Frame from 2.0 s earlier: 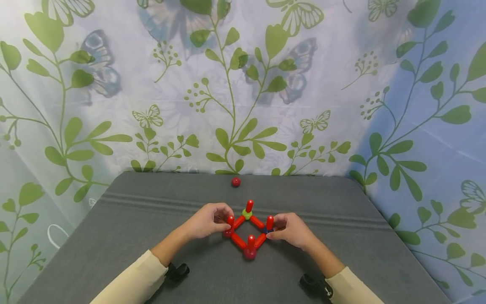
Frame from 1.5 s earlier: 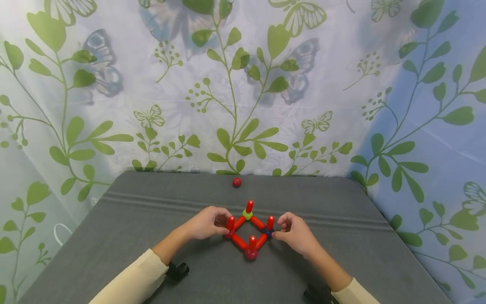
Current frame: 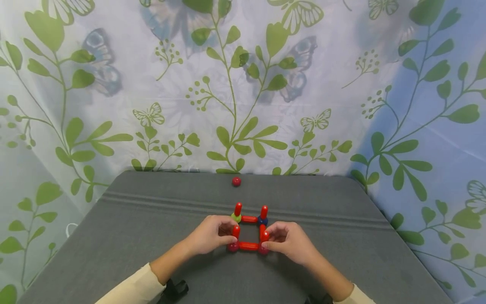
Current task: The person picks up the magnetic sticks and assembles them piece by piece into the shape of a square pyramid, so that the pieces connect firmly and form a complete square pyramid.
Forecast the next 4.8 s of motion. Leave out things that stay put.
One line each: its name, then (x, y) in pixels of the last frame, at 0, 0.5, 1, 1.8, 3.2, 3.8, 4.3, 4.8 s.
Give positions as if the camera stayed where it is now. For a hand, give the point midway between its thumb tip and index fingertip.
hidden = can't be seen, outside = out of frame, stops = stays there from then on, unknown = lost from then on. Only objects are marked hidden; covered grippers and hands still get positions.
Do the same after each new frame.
left hand: (241, 238) (246, 237) (246, 229) (238, 210) (245, 217) (235, 193) (238, 179) (241, 180)
right hand: (267, 242) (264, 238) (259, 231) (269, 211) (258, 217) (266, 233) (266, 243) (266, 243)

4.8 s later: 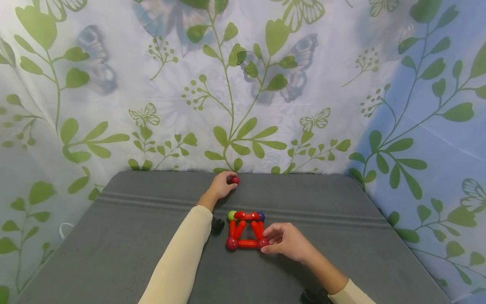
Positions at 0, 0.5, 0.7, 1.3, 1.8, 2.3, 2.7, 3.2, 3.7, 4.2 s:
red magnetic ball: (235, 180) (235, 183) (236, 185) (241, 192) (247, 200) (248, 211) (248, 216) stops
left hand: (240, 181) (240, 184) (240, 186) (245, 193) (251, 202) (253, 213) (254, 218) (246, 219) (245, 231) (246, 233)
right hand: (266, 245) (267, 246) (267, 246) (267, 246) (266, 245) (267, 245) (267, 245) (265, 240) (259, 233) (260, 219)

